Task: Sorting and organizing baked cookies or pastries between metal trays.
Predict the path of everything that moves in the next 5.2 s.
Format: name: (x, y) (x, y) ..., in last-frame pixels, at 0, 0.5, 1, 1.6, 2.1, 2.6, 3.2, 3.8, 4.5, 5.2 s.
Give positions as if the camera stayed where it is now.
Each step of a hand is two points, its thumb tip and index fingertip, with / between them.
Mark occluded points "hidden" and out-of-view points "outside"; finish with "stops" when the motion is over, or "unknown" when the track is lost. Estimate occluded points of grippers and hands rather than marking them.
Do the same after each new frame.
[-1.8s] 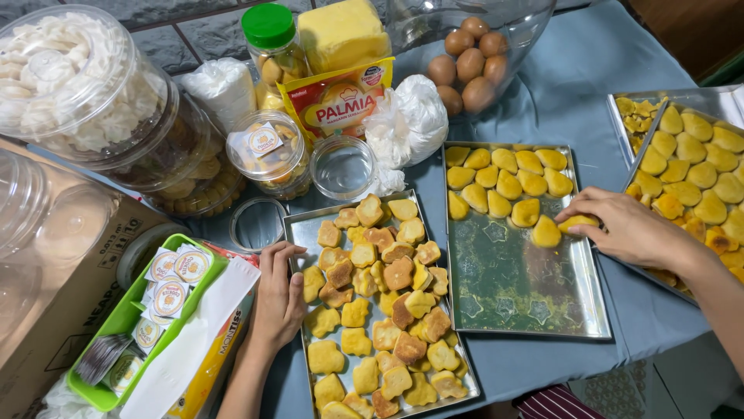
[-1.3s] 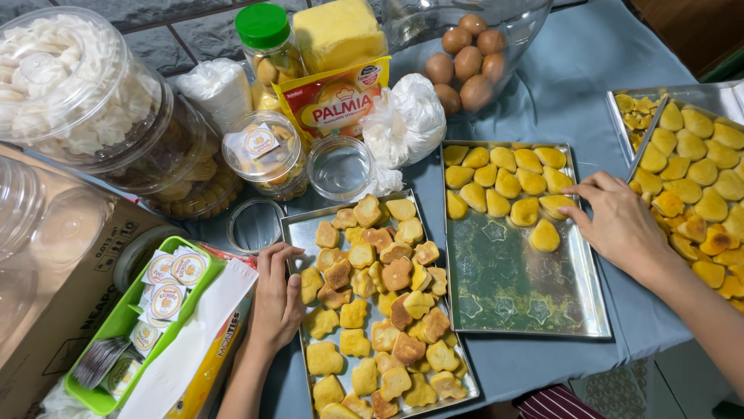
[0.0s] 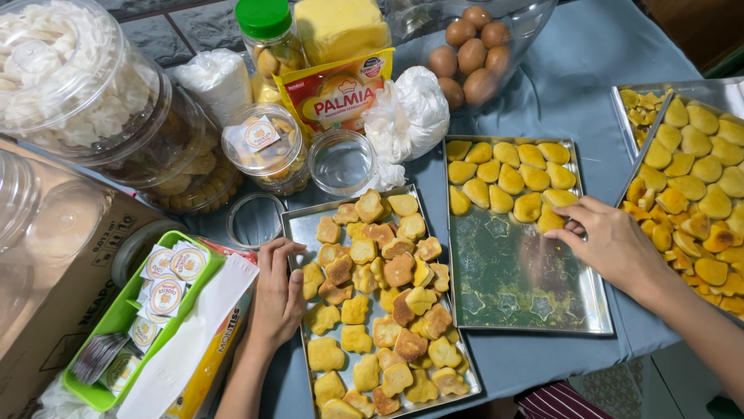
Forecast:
yellow teardrop cookie: (341, 410) (341, 410) (341, 410) (341, 410) (341, 410) (322, 400) (513, 230) (571, 236) (574, 234) (557, 251)
right hand: (557, 235)/(560, 210) (553, 236)/(561, 210) (452, 265)/(462, 264) (336, 315)/(337, 297) (348, 390)/(338, 374) (357, 366)/(347, 350) (519, 242)/(516, 230) (574, 253)/(575, 237) (570, 246)/(582, 225) (557, 244)/(564, 220)

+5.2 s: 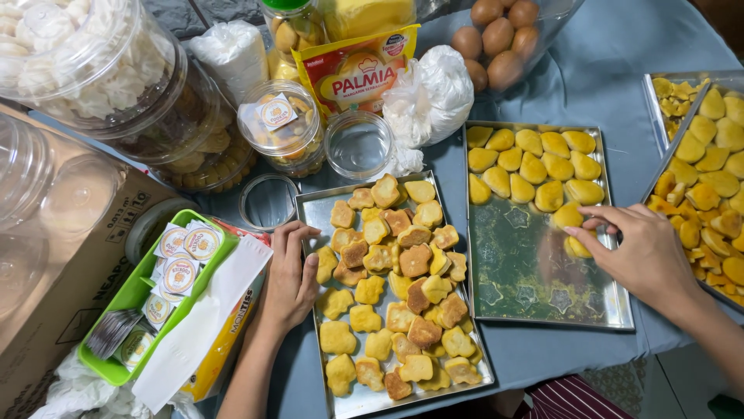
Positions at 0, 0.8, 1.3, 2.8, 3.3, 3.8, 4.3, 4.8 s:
yellow teardrop cookie: (567, 215) (567, 215) (567, 215) hidden (566, 214) (566, 199) hidden hidden
yellow teardrop cookie: (578, 244) (593, 228) (594, 216) hidden (591, 226) stops
yellow teardrop cookie: (521, 189) (521, 189) (521, 189) (502, 212) stops
right hand: (578, 237)/(587, 213) (594, 242)/(619, 239) (594, 224)/(621, 225) (521, 223)/(521, 188) (570, 229)/(577, 209) (570, 213)/(574, 193) (539, 211)/(547, 191) (506, 183)/(503, 170)

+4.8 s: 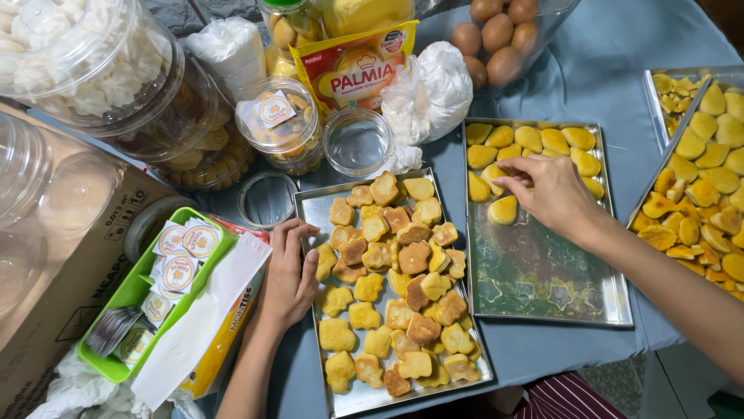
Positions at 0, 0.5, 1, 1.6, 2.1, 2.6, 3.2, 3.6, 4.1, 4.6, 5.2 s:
yellow teardrop cookie: (502, 211) (502, 211) (502, 211) (502, 211) (502, 211) (503, 216) (503, 174) (494, 175) stops
yellow teardrop cookie: (494, 178) (495, 176) (500, 176) (508, 180) (518, 169) (555, 284) (555, 284) (555, 284) (555, 284) (554, 283) (524, 251)
right hand: (505, 179)/(501, 167) (501, 195)/(499, 164) (502, 199)/(505, 166) (513, 190)/(516, 167) (522, 172)/(514, 156) (518, 232)/(505, 206) (501, 188)/(504, 164) (506, 183)/(494, 165) (506, 183)/(493, 172) (567, 290)/(552, 257) (529, 267)/(537, 256)

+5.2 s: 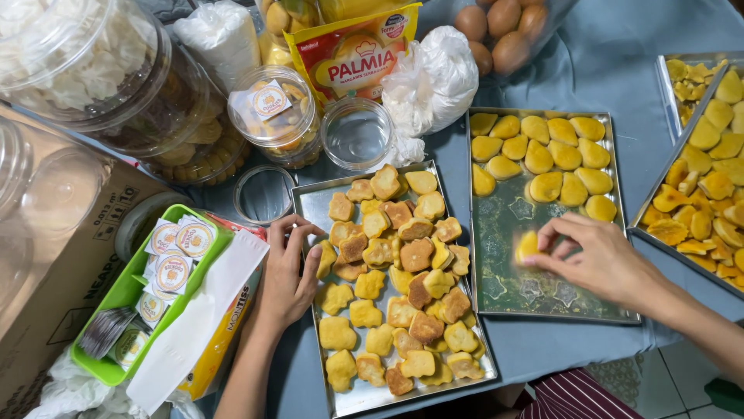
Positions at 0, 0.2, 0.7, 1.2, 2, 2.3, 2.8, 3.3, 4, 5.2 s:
yellow teardrop cookie: (528, 247) (508, 210) (509, 193) stops
yellow teardrop cookie: hidden hidden hidden hidden hidden hidden hidden hidden (390, 293) (489, 204)
browned flower-shaped cookie: (416, 255) (416, 255) (416, 255) (416, 255) (416, 255) (412, 254) (405, 254) (380, 272) hidden hidden
right hand: (533, 262)/(542, 252) (518, 228)/(518, 207) (508, 209)/(524, 183) (513, 202)/(523, 172) (447, 317)/(431, 294) (392, 296)/(384, 282) (410, 275)/(398, 236) (392, 306)/(382, 276) (399, 306)/(385, 276) (500, 222)/(500, 193)

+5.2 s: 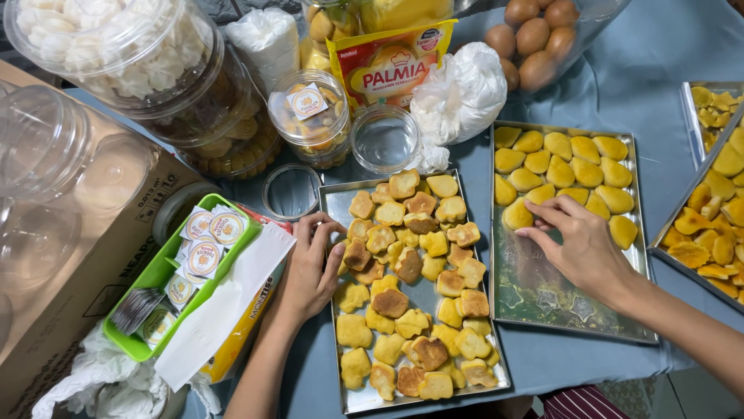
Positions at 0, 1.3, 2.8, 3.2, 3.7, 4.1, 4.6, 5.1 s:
yellow teardrop cookie: (517, 214) (505, 222) stops
yellow teardrop cookie: hidden hidden (406, 206) (409, 211) (483, 175) (531, 220) (524, 222) (517, 214)
right hand: (527, 233)/(528, 205) (516, 238)/(513, 219) (410, 219)/(414, 192) (424, 215)/(419, 195) (496, 187)/(492, 173) (547, 233)/(540, 211) (538, 239)/(529, 212) (518, 251)/(511, 227)

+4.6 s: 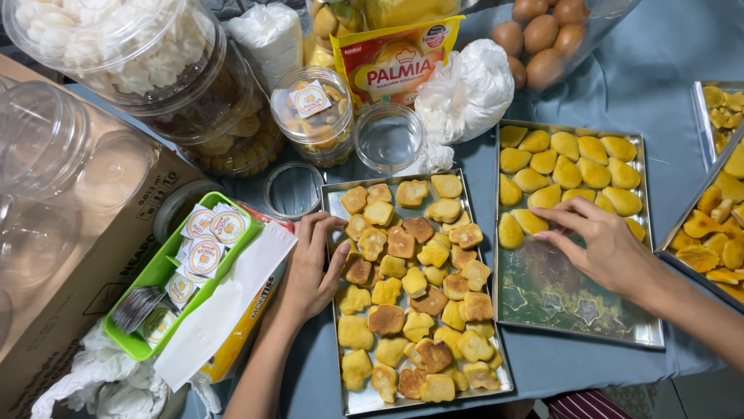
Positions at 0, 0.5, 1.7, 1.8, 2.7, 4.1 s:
left hand: (349, 242)/(344, 222) (348, 242)/(343, 222) (348, 242)/(342, 222) (348, 242)/(343, 222) (356, 257)/(344, 227) (321, 254)/(338, 230)
right hand: (544, 239)/(535, 211) (523, 251)/(516, 226) (543, 240)/(538, 215) (542, 240)/(539, 216) (444, 210)/(444, 200) (401, 236)/(391, 220)

